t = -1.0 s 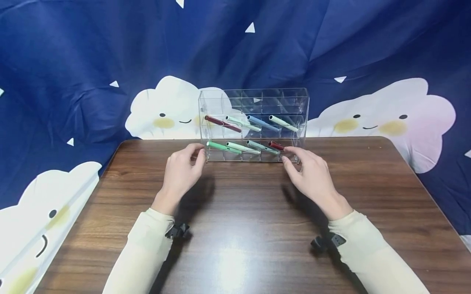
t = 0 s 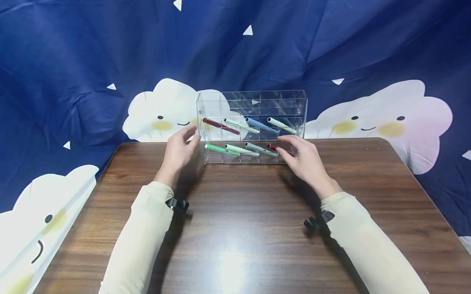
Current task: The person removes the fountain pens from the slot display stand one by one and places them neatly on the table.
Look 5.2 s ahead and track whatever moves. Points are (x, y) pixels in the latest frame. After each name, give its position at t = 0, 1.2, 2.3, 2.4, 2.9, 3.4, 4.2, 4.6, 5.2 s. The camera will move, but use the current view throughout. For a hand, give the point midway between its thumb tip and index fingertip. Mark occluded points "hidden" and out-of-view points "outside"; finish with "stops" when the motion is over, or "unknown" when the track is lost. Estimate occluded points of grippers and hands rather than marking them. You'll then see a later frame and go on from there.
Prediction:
red fountain pen: (275, 149) (278, 148) (285, 141) (286, 140) (296, 137) (303, 155) (309, 171) (310, 176) (312, 182)
right hand: (283, 143) (278, 148) (287, 141) (287, 139) (299, 135) (308, 143) (313, 156) (314, 161) (314, 168)

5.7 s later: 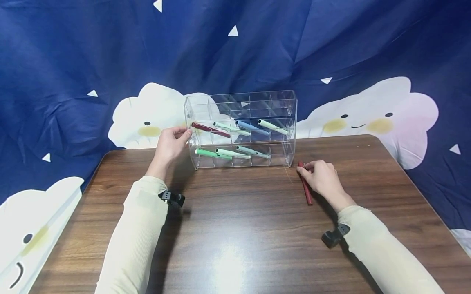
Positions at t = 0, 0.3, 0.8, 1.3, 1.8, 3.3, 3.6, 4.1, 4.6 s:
pale mint fountain pen: (273, 127) (273, 127) (273, 127) (273, 127) (273, 127) (269, 126) (270, 125) (274, 121) (278, 118)
right hand: (306, 168) (310, 164) (307, 155) (303, 143) (294, 136) (271, 125) (271, 124) (274, 119) (280, 116)

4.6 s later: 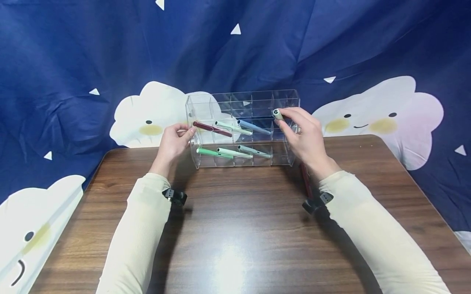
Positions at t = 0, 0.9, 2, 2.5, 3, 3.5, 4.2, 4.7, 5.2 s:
pale mint fountain pen: (280, 118) (296, 130) (316, 161) (319, 172) (317, 179) (317, 182) stops
right hand: (283, 115) (299, 124) (319, 147) (322, 156) (321, 165) (319, 169) (319, 169) (321, 162) (310, 154)

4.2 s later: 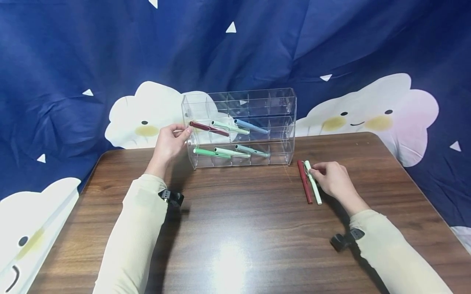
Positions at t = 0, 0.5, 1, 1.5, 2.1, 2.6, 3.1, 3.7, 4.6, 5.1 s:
pale mint fountain pen: (313, 182) (310, 173) stops
right hand: (316, 168) (319, 160) (308, 153) (294, 147) (277, 147) (262, 146) (255, 147) (252, 148) (254, 149) (256, 148)

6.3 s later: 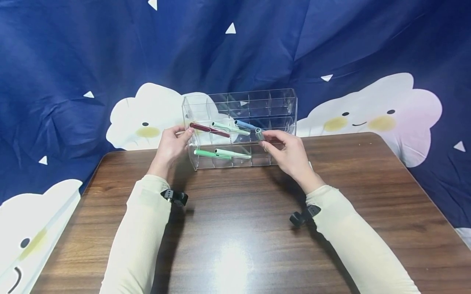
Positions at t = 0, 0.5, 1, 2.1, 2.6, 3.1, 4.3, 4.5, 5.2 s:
light teal fountain pen: (261, 137) (265, 135) (275, 138) (291, 153) (298, 158) (309, 161) (326, 173) (325, 175) (324, 181)
right hand: (268, 139) (272, 138) (280, 140) (295, 147) (303, 150) (313, 154) (329, 165) (330, 166) (326, 173)

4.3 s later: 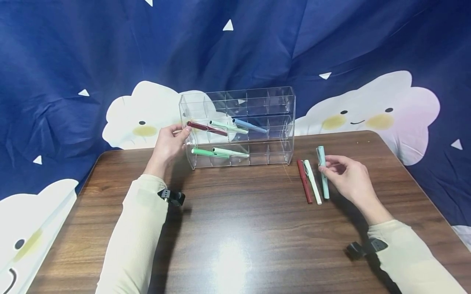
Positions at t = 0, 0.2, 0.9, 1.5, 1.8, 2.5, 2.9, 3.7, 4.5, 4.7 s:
light teal fountain pen: (324, 172) (324, 174) (322, 180) (319, 181) (320, 186) stops
right hand: (328, 164) (328, 165) (324, 172) (324, 171) (326, 164) (319, 154) (308, 148) (290, 136) (264, 125) (261, 125)

